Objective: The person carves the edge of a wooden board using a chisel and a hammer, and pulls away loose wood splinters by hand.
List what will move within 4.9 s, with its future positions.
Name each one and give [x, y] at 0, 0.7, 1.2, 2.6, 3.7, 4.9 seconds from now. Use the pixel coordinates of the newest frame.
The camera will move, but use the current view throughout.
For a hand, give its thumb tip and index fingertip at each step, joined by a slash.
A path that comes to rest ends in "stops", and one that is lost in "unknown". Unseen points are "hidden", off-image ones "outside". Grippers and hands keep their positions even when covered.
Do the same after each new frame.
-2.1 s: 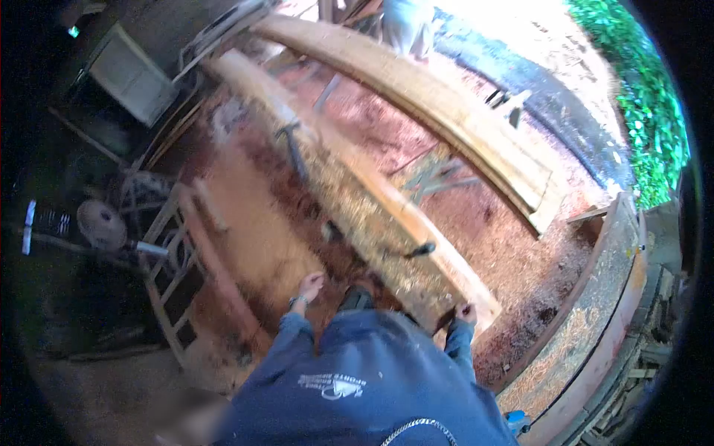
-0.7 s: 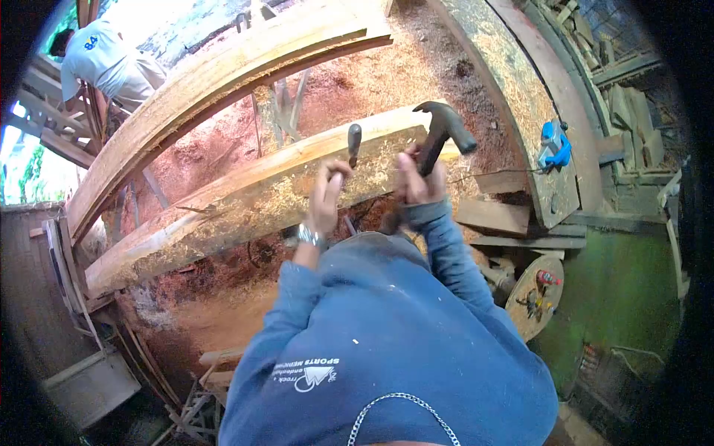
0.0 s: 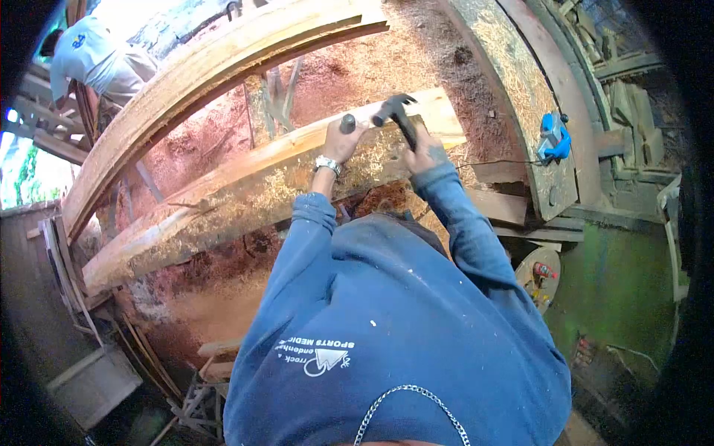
black claw hammer: [403, 123] [453, 233] [424, 174] [345, 128] [432, 184] [465, 25]
blue-handled chisel: [346, 130] [291, 159] [308, 147] [326, 141] [294, 154] [311, 142]
left hand: [363, 127]/[357, 132] [283, 130]/[283, 140] [310, 128]/[307, 137] [331, 135]/[328, 135] [295, 136]/[291, 145] [317, 135]/[314, 143]
right hand: [409, 146]/[414, 134] [434, 244]/[440, 245] [411, 192]/[420, 183] [373, 149]/[370, 133] [424, 206]/[435, 197] [369, 57]/[367, 35]

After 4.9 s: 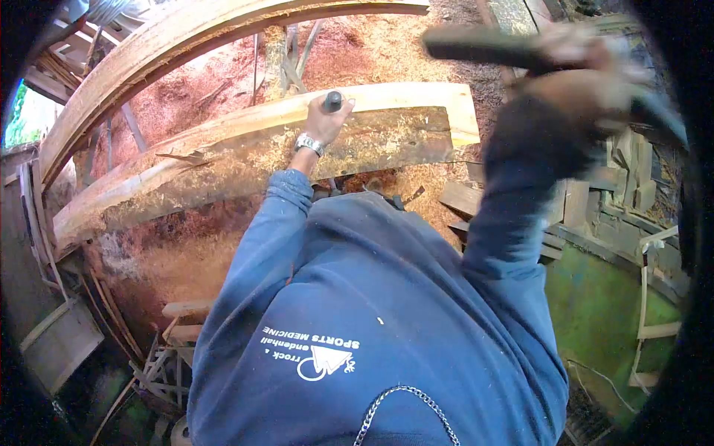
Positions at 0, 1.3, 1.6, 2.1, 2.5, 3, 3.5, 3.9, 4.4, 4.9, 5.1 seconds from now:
black claw hammer: [591, 78] [515, 241] [480, 241] [448, 204] [453, 99] [332, 104] [320, 112] [408, 83] [469, 139] [423, 164] [417, 183]
blue-handled chisel: [331, 108] [368, 102] [379, 131] [285, 122] [306, 114] [300, 119] [299, 121] [300, 120] [315, 111] [236, 141] [216, 128]
left hand: [352, 103]/[346, 111] [376, 105]/[373, 106] [392, 131]/[386, 132] [297, 102]/[293, 110] [326, 108]/[317, 118] [314, 107]/[313, 111] [318, 117]/[314, 121] [318, 115]/[310, 123] [327, 102]/[323, 107] [213, 127]/[214, 133] [208, 113]/[205, 124]
right hand: [498, 55]/[497, 33] [494, 250]/[502, 250] [461, 252]/[470, 248] [438, 229]/[448, 217] [425, 133]/[439, 126] [355, 121]/[354, 94] [342, 122]/[343, 111] [361, 93]/[364, 73] [445, 157]/[453, 156] [410, 192]/[424, 186] [410, 207]/[421, 199]

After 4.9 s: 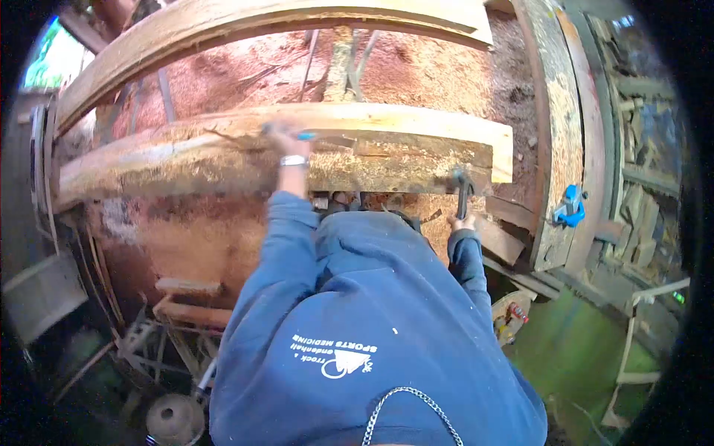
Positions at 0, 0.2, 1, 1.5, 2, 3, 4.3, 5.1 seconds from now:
black claw hammer: [463, 194] [455, 211] [455, 209] [454, 170] [553, 133] [474, 88] [461, 186] [452, 149]
blue-handled chisel: [308, 137] [296, 120] [333, 128] [338, 129] [352, 132] [358, 136] [278, 127] [350, 132]
left hand: [285, 116]/[286, 123] [291, 102]/[285, 112] [344, 116]/[338, 126] [359, 120]/[354, 130] [371, 130]/[364, 136] [376, 135]/[366, 141] [270, 107]/[267, 120] [363, 128]/[357, 133]
right hand: [447, 218]/[460, 214] [444, 232]/[455, 226] [445, 230]/[455, 223] [441, 198]/[451, 193] [525, 113]/[528, 119] [452, 117]/[457, 102] [451, 208]/[463, 202] [439, 177]/[449, 174]

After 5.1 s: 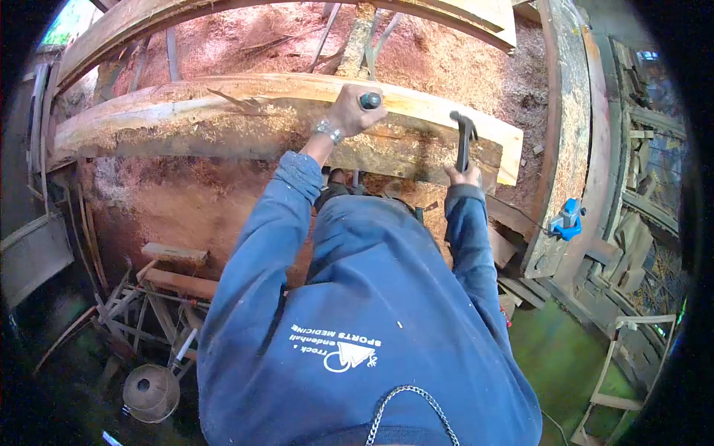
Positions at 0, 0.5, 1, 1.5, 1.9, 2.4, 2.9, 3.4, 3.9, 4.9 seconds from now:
black claw hammer: [464, 142] [457, 116] [589, 137] [596, 137] [620, 123] [471, 157] [470, 179] [469, 185] [468, 183] [575, 66]
blue-handled chisel: [367, 107] [348, 106] [345, 109] [349, 103] [349, 104] [353, 95] [375, 105] [278, 95] [311, 90] [317, 103]
left hand: [381, 105]/[374, 109] [367, 109]/[361, 110] [364, 111]/[357, 113] [366, 105]/[359, 107] [367, 105]/[356, 109] [373, 90]/[366, 96] [396, 107]/[390, 102] [273, 74]/[267, 84] [325, 83]/[320, 92] [336, 100]/[329, 107]
right hand: [447, 168]/[457, 167] [423, 106]/[424, 99] [486, 97]/[493, 85] [486, 92]/[491, 79] [573, 93]/[573, 101] [460, 183]/[468, 173] [453, 199]/[470, 196] [455, 207]/[467, 203] [451, 204]/[468, 201] [530, 26]/[535, 7]

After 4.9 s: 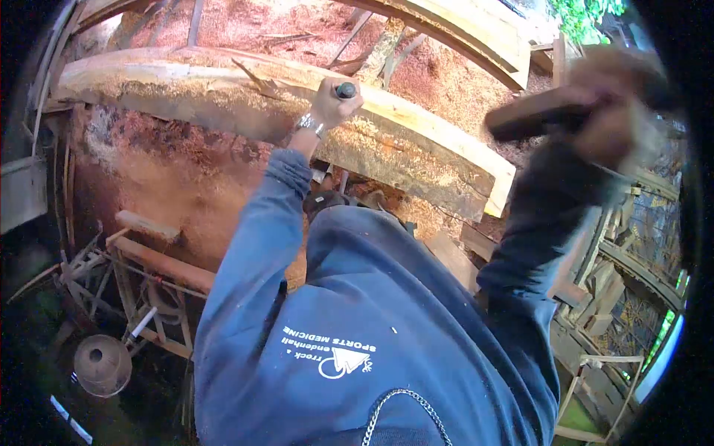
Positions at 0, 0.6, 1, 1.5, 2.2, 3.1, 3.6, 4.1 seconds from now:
black claw hammer: [591, 106] [609, 104] [544, 69] [439, 130] [446, 189] [455, 195] [450, 194] [388, 176]
blue-handled chisel: [344, 96] [346, 95] [346, 94] [353, 94] [374, 110] [382, 167] [313, 165] [236, 85]
left hand: [362, 98]/[353, 102] [361, 100]/[355, 100] [363, 96]/[355, 102] [363, 95]/[354, 95] [382, 111]/[376, 108] [398, 169]/[383, 167] [327, 161]/[313, 159] [251, 73]/[250, 81]
right hand: [566, 71]/[571, 59] [499, 103]/[495, 89] [482, 65]/[492, 39] [418, 156]/[430, 133] [430, 186]/[441, 189] [438, 173]/[444, 168] [432, 185]/[435, 172] [368, 195]/[386, 193]

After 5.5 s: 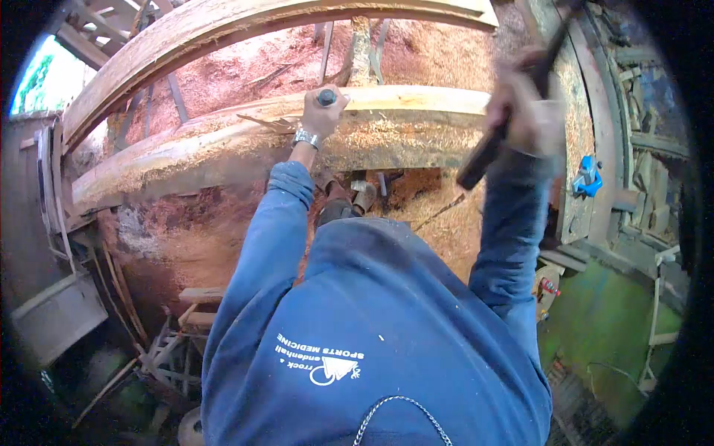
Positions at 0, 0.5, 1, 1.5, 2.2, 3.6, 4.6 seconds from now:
black claw hammer: [533, 87] [381, 28] [365, 61] [383, 110] [453, 157] [441, 75] [325, 106]
blue-handled chisel: [326, 105] [324, 106] [326, 103] [328, 102] [368, 124] [304, 107] [307, 115]
left hand: [347, 97]/[339, 107] [343, 102]/[338, 109] [343, 98]/[338, 104] [343, 98]/[341, 104] [399, 125]/[395, 121] [320, 97]/[314, 107] [316, 97]/[310, 101]
right hand: [503, 65]/[510, 61] [378, 77]/[388, 51] [375, 93]/[377, 73] [397, 142]/[402, 129] [447, 181]/[455, 175] [420, 110]/[433, 114] [342, 98]/[351, 85]

